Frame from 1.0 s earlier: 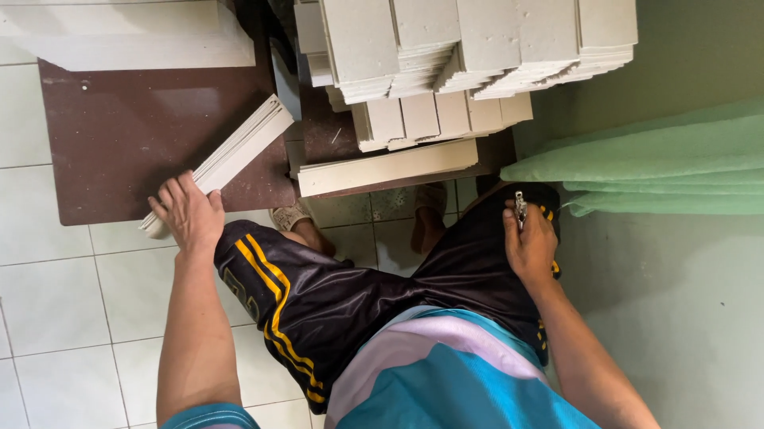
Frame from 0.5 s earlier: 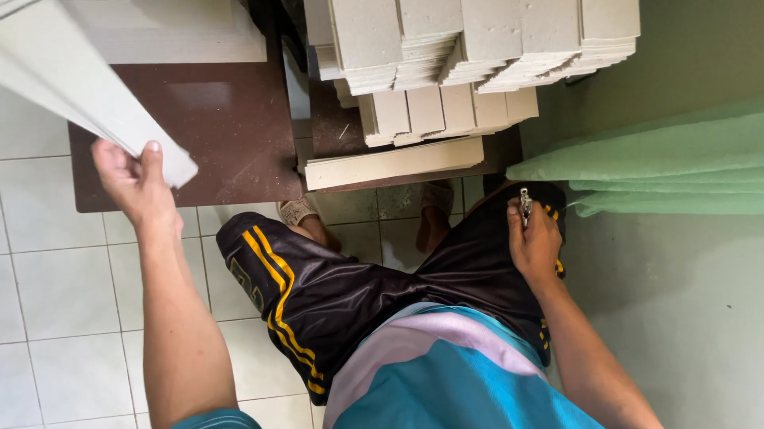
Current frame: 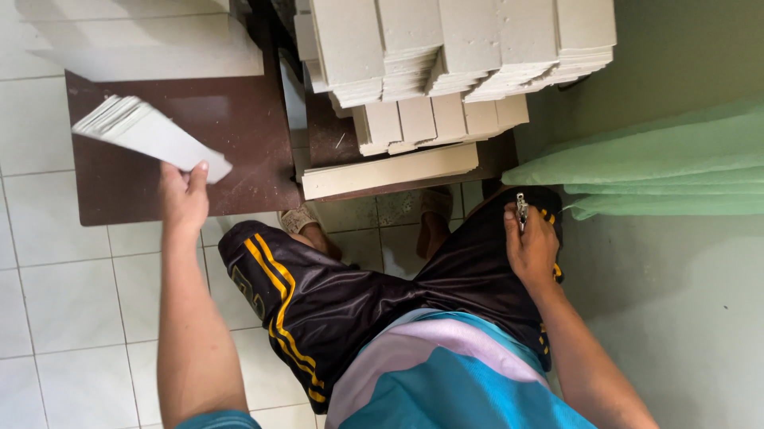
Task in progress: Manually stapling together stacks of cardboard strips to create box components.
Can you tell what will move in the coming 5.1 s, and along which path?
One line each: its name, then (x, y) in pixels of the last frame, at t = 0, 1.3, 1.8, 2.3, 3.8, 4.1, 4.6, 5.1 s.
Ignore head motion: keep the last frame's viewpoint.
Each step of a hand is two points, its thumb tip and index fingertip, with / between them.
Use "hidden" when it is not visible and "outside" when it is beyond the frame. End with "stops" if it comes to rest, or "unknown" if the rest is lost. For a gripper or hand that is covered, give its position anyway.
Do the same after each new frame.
bundle of punched cardboard strips: (158, 137) (245, 173) stops
bundle of long cardboard strips: hidden outside outside hidden (348, 237) (344, 199) (354, 179) (354, 180)
metal plier-style hole punch: (522, 211) (581, 196) hidden hidden (368, 209) (410, 209) (443, 239) (440, 240)
right hand: (507, 213)/(511, 213) (567, 196)/(559, 187) unknown

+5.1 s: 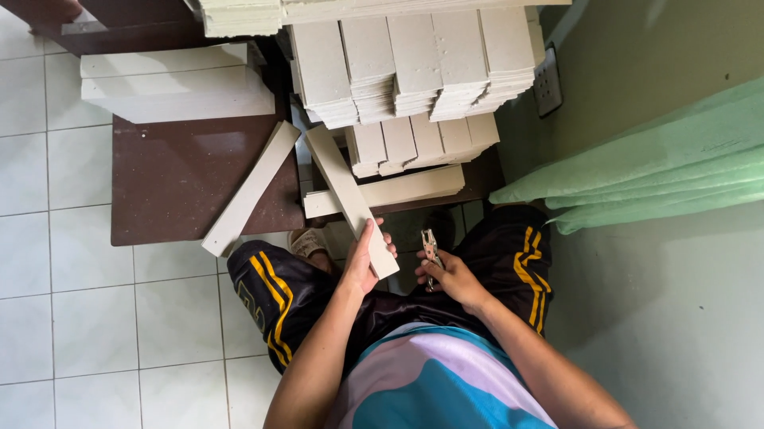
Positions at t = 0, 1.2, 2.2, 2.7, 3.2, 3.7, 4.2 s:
metal plier-style hole punch: (431, 254) (434, 258) (415, 256) (421, 245) (440, 262) (428, 254) (417, 249)
left hand: (372, 221)/(381, 221) (388, 228)/(382, 223) (389, 222)/(374, 216) (393, 215)/(374, 213) (383, 209)/(372, 206) (387, 214)/(369, 210) (385, 216)/(377, 213)
right hand: (423, 261)/(418, 256) (434, 266)/(441, 278) (417, 268)/(418, 270) (422, 261)/(428, 252) (432, 271)/(441, 284) (427, 267)/(429, 276) (414, 264)/(414, 266)

